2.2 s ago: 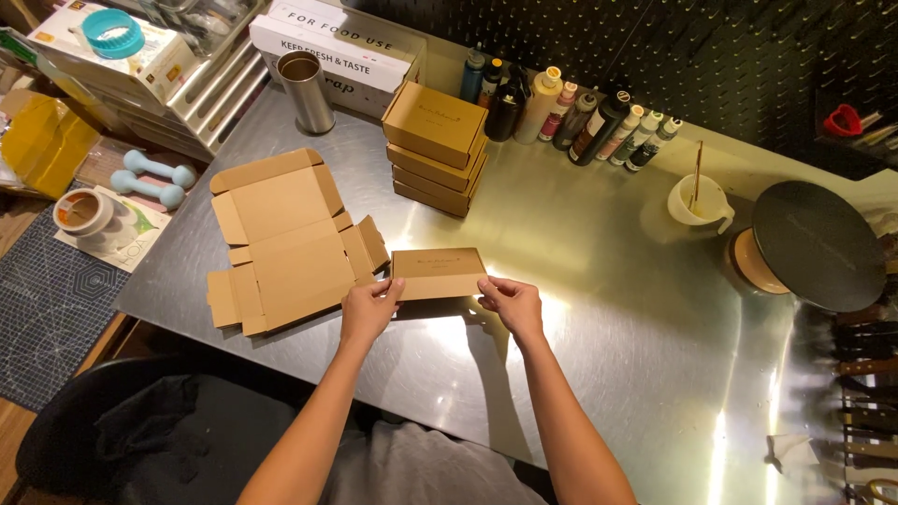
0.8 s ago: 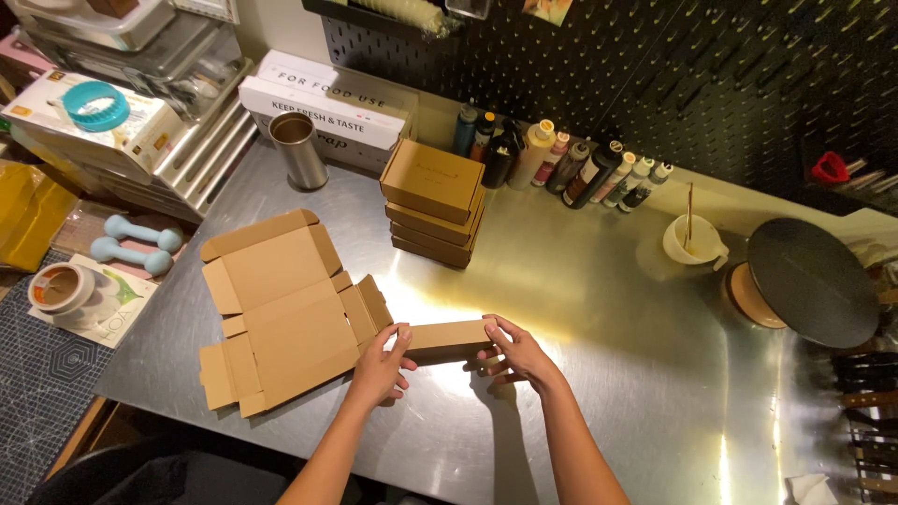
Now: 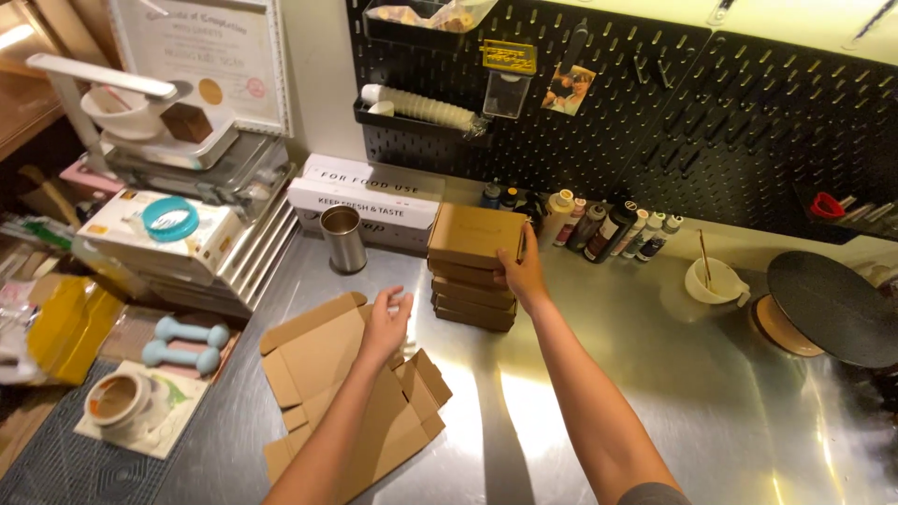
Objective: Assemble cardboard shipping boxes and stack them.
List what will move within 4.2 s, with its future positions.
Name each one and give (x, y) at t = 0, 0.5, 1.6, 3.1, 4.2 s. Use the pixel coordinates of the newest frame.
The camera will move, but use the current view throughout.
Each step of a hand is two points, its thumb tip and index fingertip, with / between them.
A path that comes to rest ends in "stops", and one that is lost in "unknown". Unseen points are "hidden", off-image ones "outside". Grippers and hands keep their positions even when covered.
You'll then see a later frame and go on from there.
brown cardboard box: (477, 236) (461, 247) (486, 263) stops
brown cardboard box blank: (344, 396) (344, 396) (344, 396) (387, 335) (598, 430)
left hand: (409, 298)/(401, 289) (410, 230)/(421, 241) (352, 352)/(334, 338) (330, 428)/(313, 404) (572, 471)/(559, 461)
right hand: (501, 248)/(523, 222) (516, 250)/(523, 262) (500, 344)/(502, 348) (480, 360)/(480, 357) (686, 477)/(680, 471)

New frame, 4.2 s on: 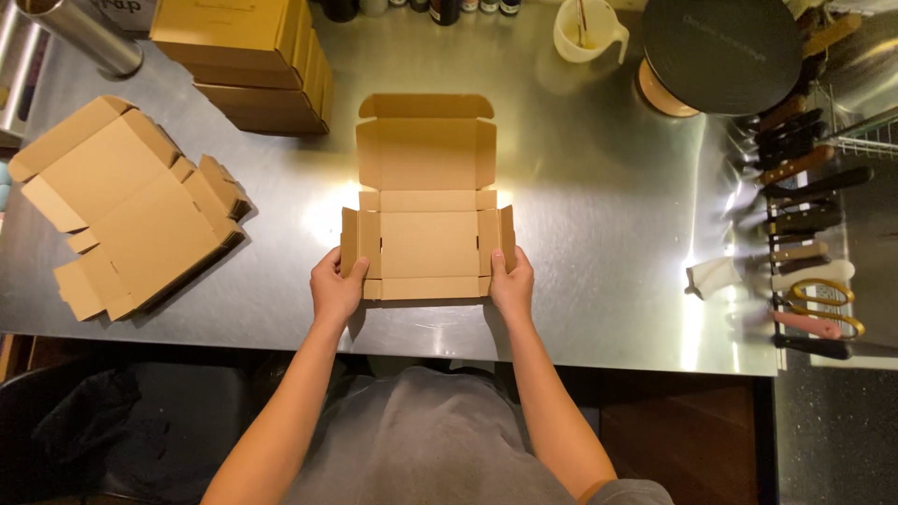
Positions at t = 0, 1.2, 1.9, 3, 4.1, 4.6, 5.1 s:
brown cardboard box blank: (428, 217) (440, 241) (438, 247) (385, 229) (379, 244) (382, 246) (383, 257)
left hand: (365, 258)/(359, 250) (481, 205)/(480, 189) (497, 296)/(490, 259) (421, 300)/(434, 292) (425, 294)/(430, 272) (436, 305)/(441, 217) (440, 312)/(437, 227)
right hand: (496, 250)/(499, 245) (518, 242)/(510, 247) (505, 264)/(506, 271) (462, 225)/(460, 216) (453, 223)/(442, 222) (451, 228)/(446, 222) (447, 235)/(444, 231)

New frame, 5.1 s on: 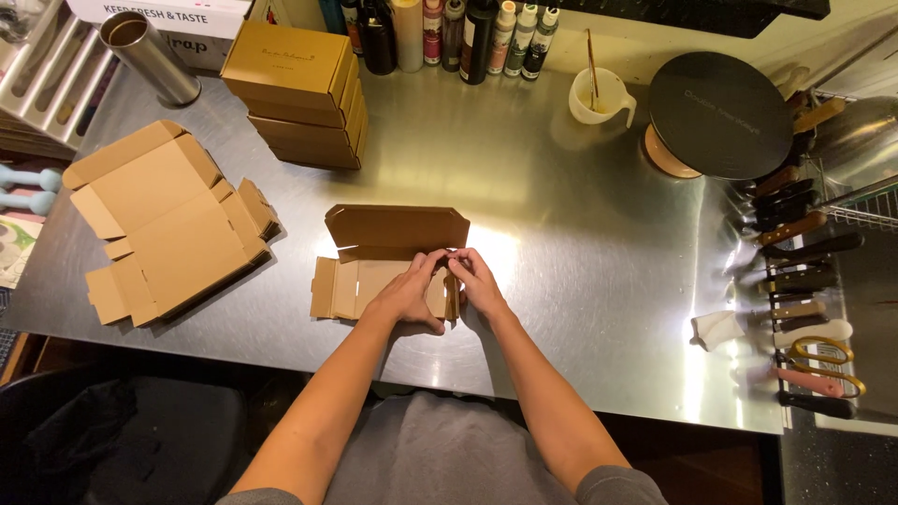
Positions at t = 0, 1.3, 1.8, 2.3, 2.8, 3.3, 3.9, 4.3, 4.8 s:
brown cardboard box blank: (391, 267) (389, 274) (385, 276) (386, 274) (435, 249) (428, 263) (412, 263) (413, 262) (389, 245)
left hand: (439, 332)/(443, 251) (434, 337)/(421, 302) (441, 325)/(421, 261) (437, 326)/(413, 269) (362, 289)/(337, 277) (379, 310)/(347, 235) (377, 320)/(333, 244) (355, 278)/(361, 258) (360, 287)/(351, 259)
right hand: (452, 260)/(450, 257) (438, 286)/(446, 274) (440, 282)/(448, 261) (436, 284)/(445, 276) (471, 279)/(479, 266) (464, 295)/(455, 279) (451, 277)/(443, 281) (453, 262)/(442, 268) (429, 242)/(449, 232)

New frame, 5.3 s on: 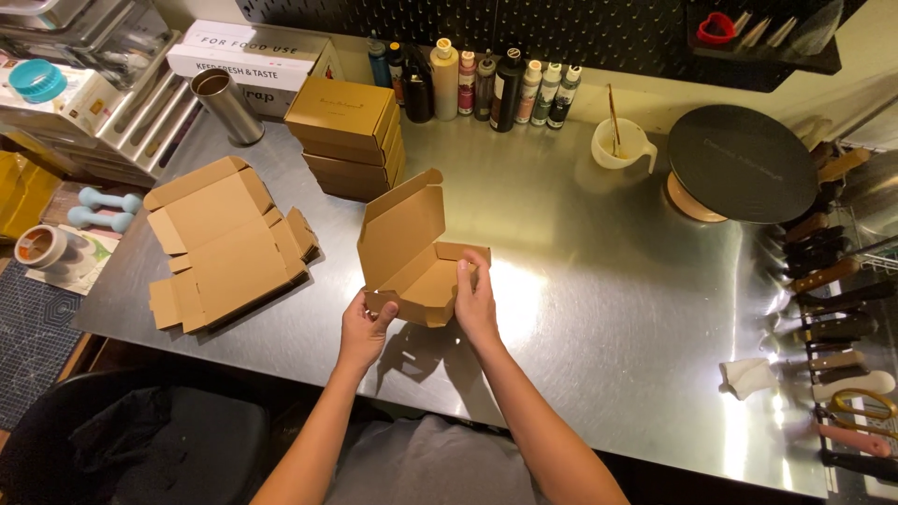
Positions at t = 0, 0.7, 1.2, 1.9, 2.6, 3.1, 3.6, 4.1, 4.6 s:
brown cardboard box blank: (418, 264) (427, 259) (420, 248) (421, 243) (416, 251) (411, 253) (417, 252) (445, 250) (433, 281)
left hand: (394, 303)/(390, 285) (422, 303)/(398, 267) (414, 302)/(389, 280) (385, 285)/(395, 287) (413, 292)/(415, 285) (426, 296)/(428, 294) (425, 297)/(428, 302) (418, 318)/(410, 275) (389, 282)/(371, 242)
right hand: (462, 262)/(474, 247) (464, 268)/(456, 273) (417, 315)/(442, 283) (439, 288)/(452, 284) (447, 292)/(478, 248) (444, 301)/(472, 255) (435, 306)/(472, 258) (488, 278)/(501, 246) (506, 280)/(493, 253)

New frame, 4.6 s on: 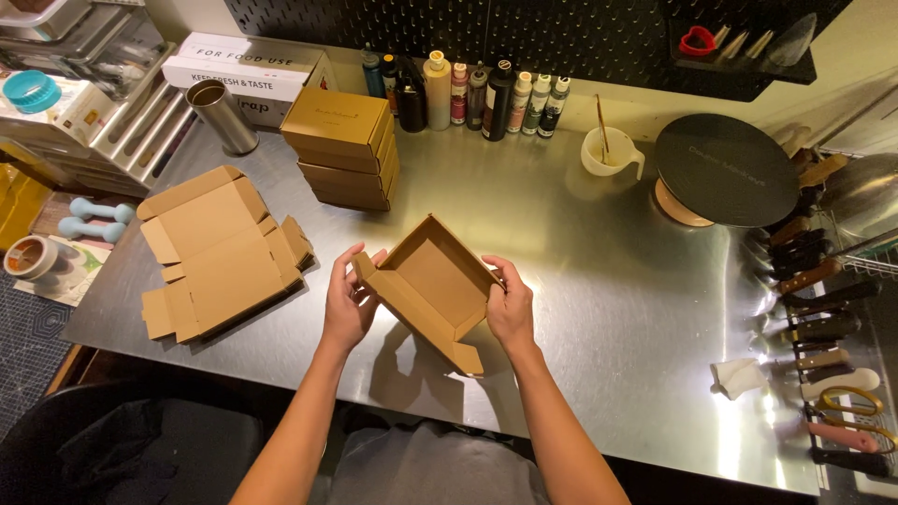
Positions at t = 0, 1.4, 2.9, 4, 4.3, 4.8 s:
brown cardboard box blank: (428, 288) (423, 258) (435, 260) (429, 291) stops
left hand: (385, 289)/(366, 249) (386, 300)/(385, 270) (379, 279)/(372, 255) (394, 285)/(387, 271) stops
right hand: (500, 285)/(487, 258) (502, 273)/(500, 261) (477, 272)/(502, 246) (472, 272)/(488, 244) (470, 267)/(480, 245) (471, 269)/(478, 248)

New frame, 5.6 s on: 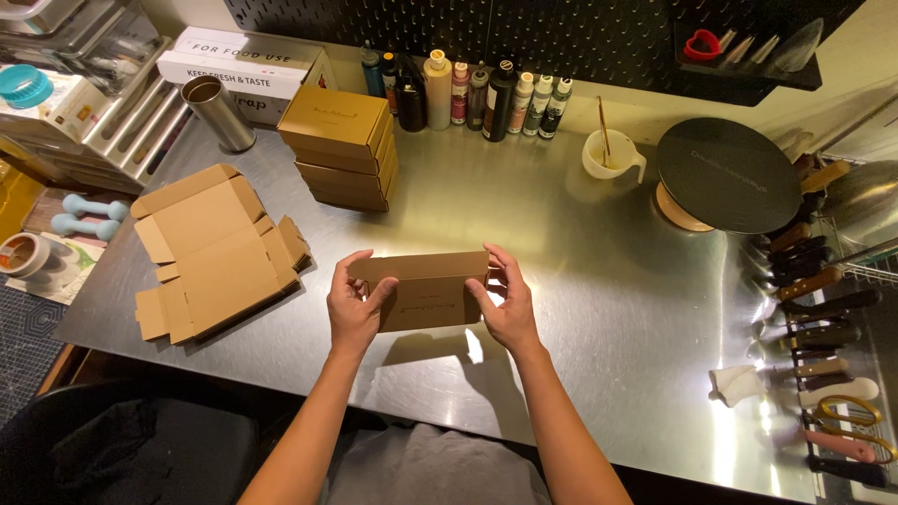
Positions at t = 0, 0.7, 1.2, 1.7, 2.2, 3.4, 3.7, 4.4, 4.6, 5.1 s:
brown cardboard box blank: (428, 290) (426, 289) (421, 286) (422, 282) (421, 287) (448, 288) (436, 291) (432, 293) (428, 293) (356, 244)
left hand: (394, 279)/(373, 256) (378, 272)/(376, 241) (364, 284)/(376, 246) (364, 302)/(375, 239) (344, 274)/(372, 252) (388, 317)/(410, 262) (364, 296)/(387, 265) (408, 290)/(384, 264) (418, 304)/(403, 277) (330, 281)/(344, 281)
right hand: (468, 280)/(484, 244) (465, 289)/(482, 253) (463, 297)/(478, 261) (465, 299)/(483, 269) (462, 300)/(478, 267) (527, 290)/(503, 269) (502, 289)/(500, 274) (498, 261)/(496, 255) (496, 244)/(493, 233) (380, 277)/(395, 261)

